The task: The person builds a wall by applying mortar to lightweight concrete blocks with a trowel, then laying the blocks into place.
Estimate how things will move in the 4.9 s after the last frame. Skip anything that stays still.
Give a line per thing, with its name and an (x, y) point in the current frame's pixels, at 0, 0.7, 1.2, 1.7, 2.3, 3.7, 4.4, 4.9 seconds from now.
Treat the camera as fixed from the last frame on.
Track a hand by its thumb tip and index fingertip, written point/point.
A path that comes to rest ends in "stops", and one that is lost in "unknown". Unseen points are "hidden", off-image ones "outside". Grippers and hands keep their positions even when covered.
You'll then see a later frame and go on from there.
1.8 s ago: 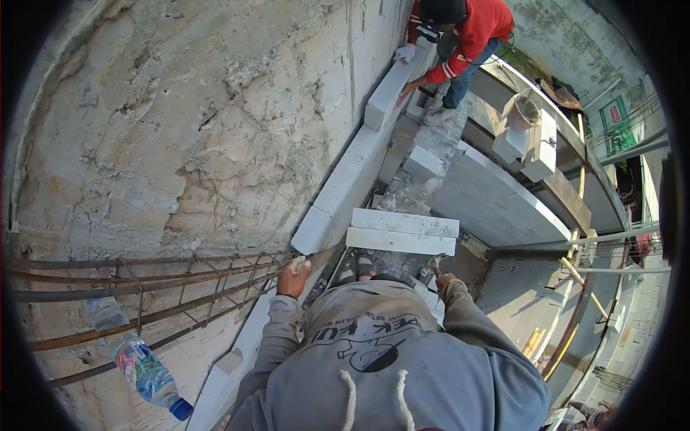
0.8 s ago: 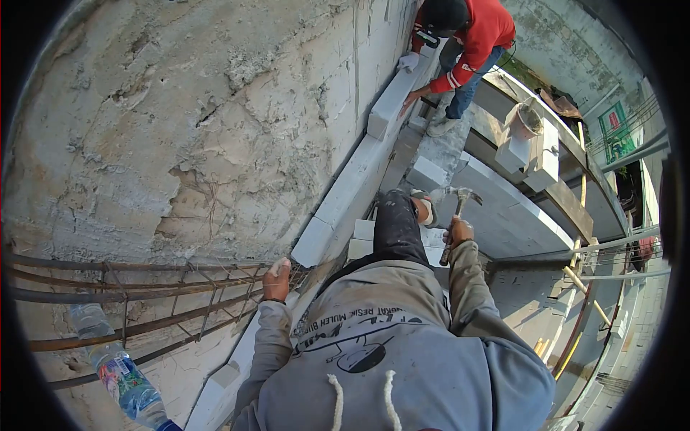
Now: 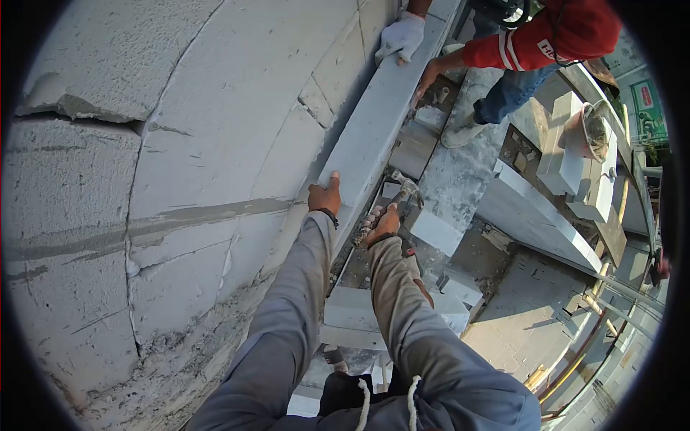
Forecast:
claw hammer: (399, 199) (399, 191) (395, 170) (370, 149) (373, 280) (348, 245) (393, 117) (384, 112)
left hand: (336, 172)/(321, 189) (337, 175)/(320, 188) (335, 173)/(321, 183) (338, 174)/(320, 183) (338, 173)/(317, 183) (338, 172)/(320, 180) (339, 172)/(314, 177) (339, 174)/(314, 176)
right hand: (393, 204)/(377, 210) (395, 199)/(381, 208) (401, 203)/(409, 209) (382, 179)/(390, 182) (389, 295)/(394, 284) (362, 261)/(368, 250) (394, 156)/(404, 169) (385, 138)/(391, 152)

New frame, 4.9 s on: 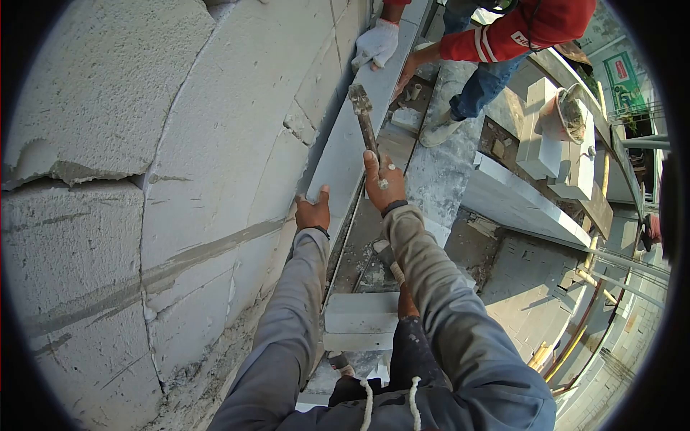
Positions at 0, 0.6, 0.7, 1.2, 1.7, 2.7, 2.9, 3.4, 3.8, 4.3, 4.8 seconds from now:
claw hammer: (367, 127) (372, 158) (371, 176) (399, 246) (426, 170) (468, 274) (479, 299) (444, 310) (403, 400) (341, 399) (306, 395)
left hand: (326, 188)/(302, 193) (325, 189)/(305, 195) (325, 189)/(304, 194) (325, 188)/(303, 192) (327, 189)/(302, 193) (326, 203)/(296, 212) (313, 262)/(290, 264) (300, 372)/(297, 367) (311, 417)/(306, 413) (346, 424)/(354, 417) (370, 422)/(377, 414)
right hand: (370, 153)/(375, 164) (385, 182)/(387, 196) (388, 201)/(389, 214) (412, 268)/(412, 269) (426, 200)/(423, 214) (464, 286)/(471, 294) (476, 302)/(480, 296) (441, 293)/(447, 284) (418, 357)/(428, 340) (383, 338)/(384, 316) (321, 367)/(318, 352)

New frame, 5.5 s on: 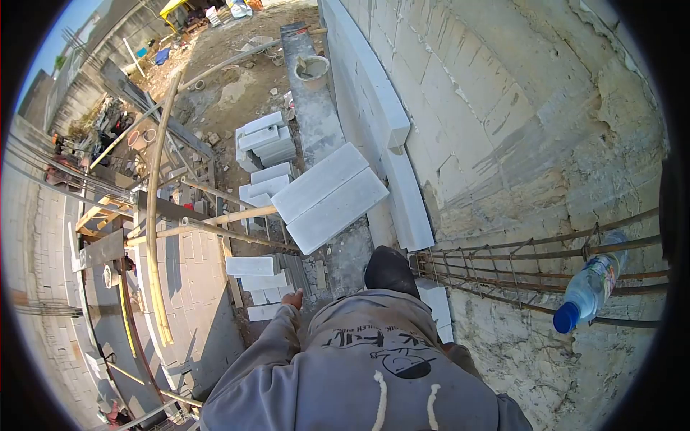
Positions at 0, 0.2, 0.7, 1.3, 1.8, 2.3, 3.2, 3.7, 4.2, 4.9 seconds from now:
claw hammer: hidden hidden hidden hidden (362, 138) (319, 106) (321, 112) stops
left hand: (300, 286)/(295, 293) (312, 272)/(307, 279) (303, 149)/(304, 158) (288, 154)/(283, 158) (308, 90)/(306, 97) (293, 72)/(293, 81) (324, 93)/(320, 102) (357, 119)/(354, 125) (317, 133)/(314, 130) (317, 106)/(313, 104)
right hand: (435, 346)/(440, 352) (422, 330)/(429, 332) (413, 270)/(419, 279) (402, 249)/(404, 256) (356, 130)/(367, 138) (322, 108)/(326, 103) (337, 122)/(341, 129) (375, 191)/(380, 201) (355, 170)/(360, 174) (352, 147)/(354, 155)

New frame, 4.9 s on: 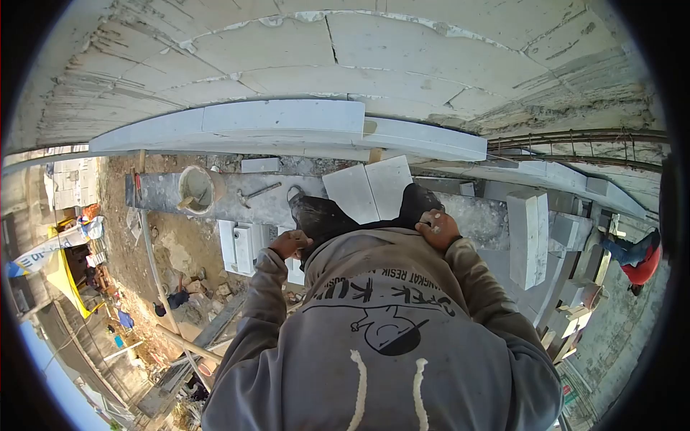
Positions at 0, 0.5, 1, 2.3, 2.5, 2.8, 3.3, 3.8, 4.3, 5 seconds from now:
white lightweight concrete block: (389, 185) (389, 185) (389, 185) (389, 185) (389, 185) (398, 207) (400, 209) (400, 208) (394, 197) (434, 171)
left hand: (311, 241)/(305, 245) (309, 234)/(301, 239) (303, 225)/(299, 227) (372, 174)/(364, 173) (382, 165)/(374, 163) (387, 155)/(378, 156) (392, 156)/(392, 159) (389, 158)/(388, 162) (338, 168)/(342, 168) (368, 155)/(370, 151)
right hand: (419, 226)/(424, 224) (419, 222)/(424, 220) (421, 223)/(422, 220) (419, 219)/(417, 222) (415, 229)/(415, 242) (443, 236)/(443, 246) (452, 228)/(451, 235) (454, 226)/(450, 232) (458, 211)/(451, 217) (509, 174)/(503, 183)

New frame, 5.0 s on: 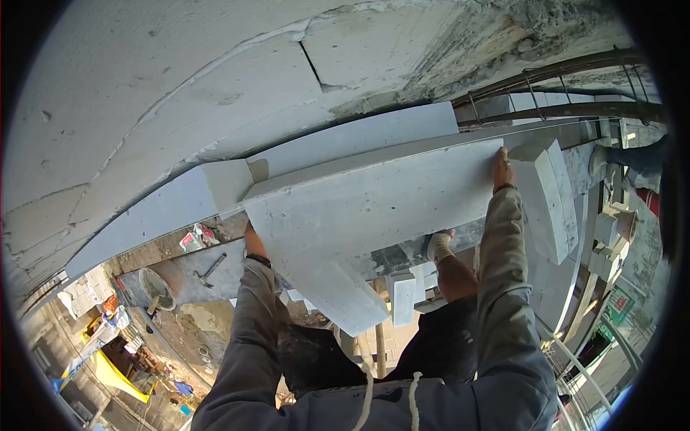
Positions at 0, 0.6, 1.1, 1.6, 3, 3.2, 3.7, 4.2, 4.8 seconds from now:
white lightweight concrete block: (375, 199) (374, 192) (320, 261) (309, 276) (362, 244) (359, 242) (336, 239) stops
left hand: (265, 219)/(269, 210) (256, 216)/(266, 208) (216, 263)/(238, 258) (236, 259)/(243, 261) (339, 192)/(327, 184) (335, 214)/(324, 204) (259, 272)/(257, 265) (219, 321)/(226, 316) (161, 333)/(168, 331)
right hand: (504, 147)/(498, 160) (502, 144)/(495, 155) (443, 203)/(451, 213) (411, 268)/(418, 279) (387, 248)/(392, 250) (391, 240)/(395, 244) (404, 330)/(422, 310) (338, 337)/(359, 307) (160, 325)/(174, 311)

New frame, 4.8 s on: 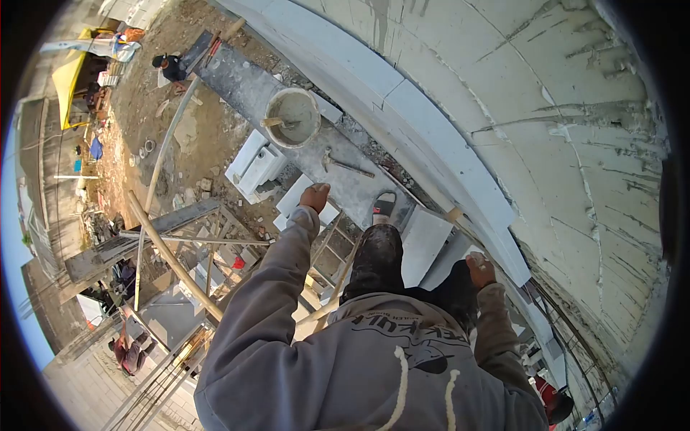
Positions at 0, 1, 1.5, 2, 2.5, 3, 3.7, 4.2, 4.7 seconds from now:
left hand: (325, 186)/(324, 188) (346, 191)/(340, 190) (367, 226)/(361, 224) (296, 174)/(293, 176) (282, 177)/(283, 178) (229, 150)/(231, 153) (155, 107)/(161, 112) (167, 127)/(175, 132) (151, 85)/(158, 86)
right hand: (469, 258)/(472, 256) (424, 280)/(427, 272) (389, 288)/(388, 289) (370, 250)/(373, 254) (371, 237)/(379, 238) (322, 171)/(337, 177) (226, 30)/(233, 35) (202, 22)/(208, 20) (162, 30)/(167, 27)

